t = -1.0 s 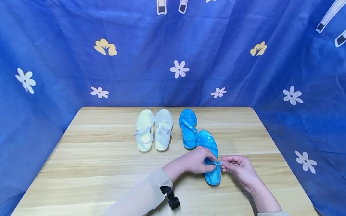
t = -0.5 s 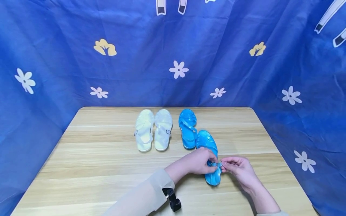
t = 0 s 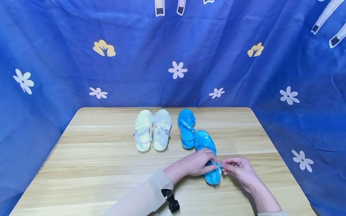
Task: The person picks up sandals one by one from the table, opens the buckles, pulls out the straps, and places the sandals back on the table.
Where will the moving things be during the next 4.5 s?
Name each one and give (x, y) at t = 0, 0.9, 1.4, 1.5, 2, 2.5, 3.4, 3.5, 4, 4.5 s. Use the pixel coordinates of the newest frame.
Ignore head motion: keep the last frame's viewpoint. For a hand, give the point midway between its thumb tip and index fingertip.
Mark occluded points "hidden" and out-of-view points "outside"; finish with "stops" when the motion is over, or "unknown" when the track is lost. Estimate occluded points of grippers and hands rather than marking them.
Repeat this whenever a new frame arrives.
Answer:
right hand: (212, 165) (214, 166) (212, 165) (212, 165) (211, 165) (212, 165) (210, 165) (209, 165) (204, 165) (205, 166)

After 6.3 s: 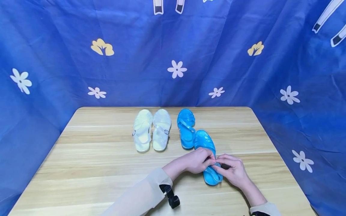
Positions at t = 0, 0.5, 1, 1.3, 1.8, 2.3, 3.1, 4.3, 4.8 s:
left hand: (206, 163) (202, 159) (205, 159) (201, 162) (198, 163) (198, 163) (200, 164) (202, 164) (197, 162)

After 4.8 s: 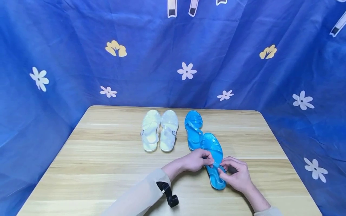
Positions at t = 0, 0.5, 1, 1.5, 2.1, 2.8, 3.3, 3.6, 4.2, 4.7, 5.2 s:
blue jelly sandal: (214, 160) (215, 161) (215, 160) (215, 160) (215, 161) (214, 160) (216, 162) (219, 158) (218, 143) (214, 136) (214, 137)
left hand: (204, 164) (209, 166) (203, 164) (207, 162) (202, 166) (205, 173) (206, 174) (207, 169) (205, 155) (196, 152) (159, 144)
right hand: (211, 169) (211, 169) (213, 170) (213, 168) (214, 176) (216, 173) (217, 175) (218, 171) (215, 154) (213, 145) (187, 144)

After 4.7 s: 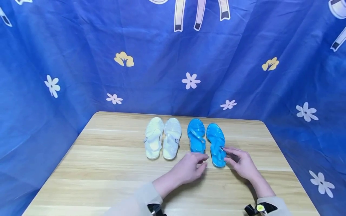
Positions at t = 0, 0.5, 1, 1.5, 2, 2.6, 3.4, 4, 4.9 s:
white jelly sandal: (171, 139) (171, 139) (172, 139) (172, 139) (172, 141) (172, 150) (169, 165) stops
left hand: (199, 160) (162, 150) (159, 150) (158, 151) (158, 153) (158, 164) (152, 184) (167, 170) (167, 172)
right hand: (216, 154) (190, 151) (166, 153) (165, 151) (165, 152) (165, 161) (163, 178) (168, 169) (169, 171)

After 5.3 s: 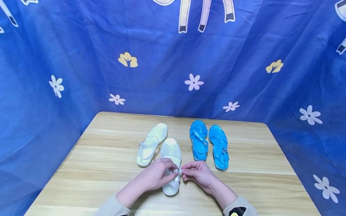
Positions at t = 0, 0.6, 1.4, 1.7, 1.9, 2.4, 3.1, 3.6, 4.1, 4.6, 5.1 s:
left hand: (169, 173) (169, 172) (169, 172) (169, 172) (170, 172) (169, 173) (163, 168) (164, 173) (159, 172) (163, 170) (166, 172)
right hand: (172, 172) (169, 171) (171, 173) (170, 172) (170, 172) (171, 172) (165, 174) (167, 174) stops

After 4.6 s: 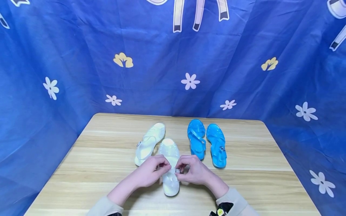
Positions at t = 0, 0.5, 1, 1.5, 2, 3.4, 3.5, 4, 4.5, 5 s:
white jelly sandal: (170, 167) (170, 167) (170, 168) (171, 167) (170, 167) (170, 160) (171, 159) (171, 157) (173, 147) (173, 140)
left hand: (161, 170) (165, 172) (163, 174) (159, 169) (156, 166) (156, 171) (157, 169) (157, 167) (157, 155) (157, 148)
right hand: (167, 173) (167, 173) (167, 174) (170, 173) (168, 174) (168, 173) (168, 171) (168, 168) (169, 157) (169, 149)

